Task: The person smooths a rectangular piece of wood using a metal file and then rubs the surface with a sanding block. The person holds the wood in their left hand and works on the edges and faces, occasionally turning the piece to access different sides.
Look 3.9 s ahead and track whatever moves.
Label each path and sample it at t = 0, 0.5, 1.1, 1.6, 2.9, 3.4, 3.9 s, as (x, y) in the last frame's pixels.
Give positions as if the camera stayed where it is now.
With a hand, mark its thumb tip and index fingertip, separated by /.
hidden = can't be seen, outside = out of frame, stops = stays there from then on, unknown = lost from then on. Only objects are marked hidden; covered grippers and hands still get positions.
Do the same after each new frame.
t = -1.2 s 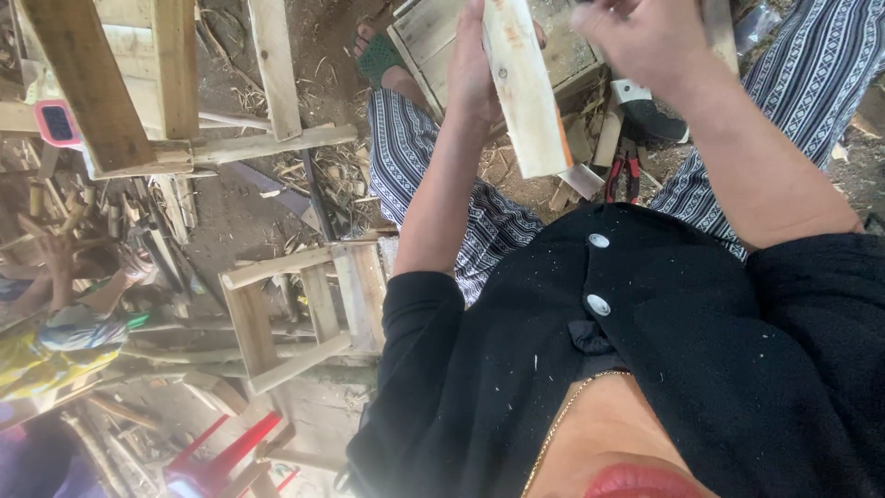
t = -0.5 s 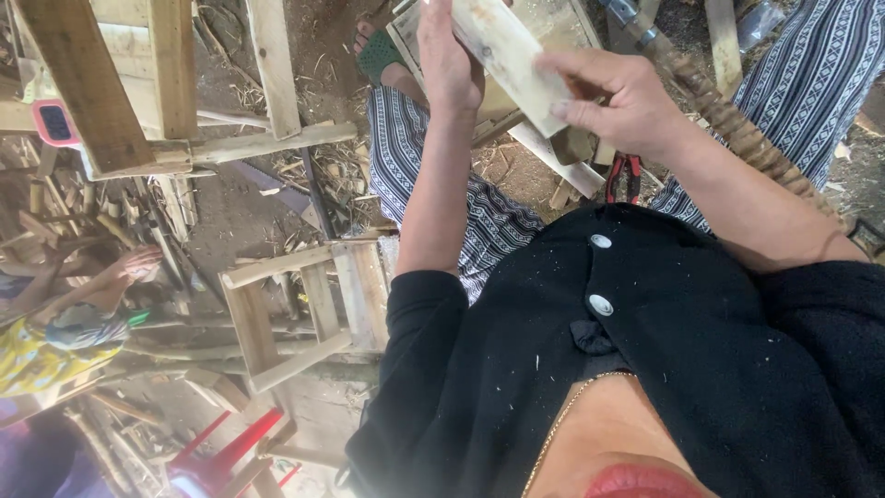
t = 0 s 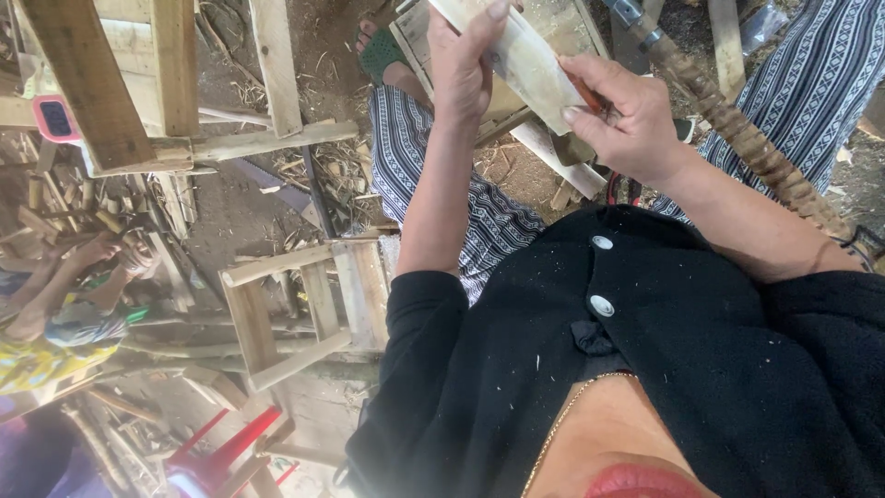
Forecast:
pale rectangular wood piece: (519, 55) (524, 48) (509, 44) (519, 63) (525, 66) (509, 41) (535, 33)
left hand: (501, 14)/outside (518, 32)/outside (438, 5)/(454, 3) (468, 6)/outside outside (442, 17)/outside (438, 2)/outside
right hand: (567, 111)/(564, 65) (574, 105)/(573, 69) (592, 88)/(592, 66) (553, 53)/(546, 48) (553, 41)/(560, 45) (550, 59)/(554, 61) (572, 33)/(577, 45)

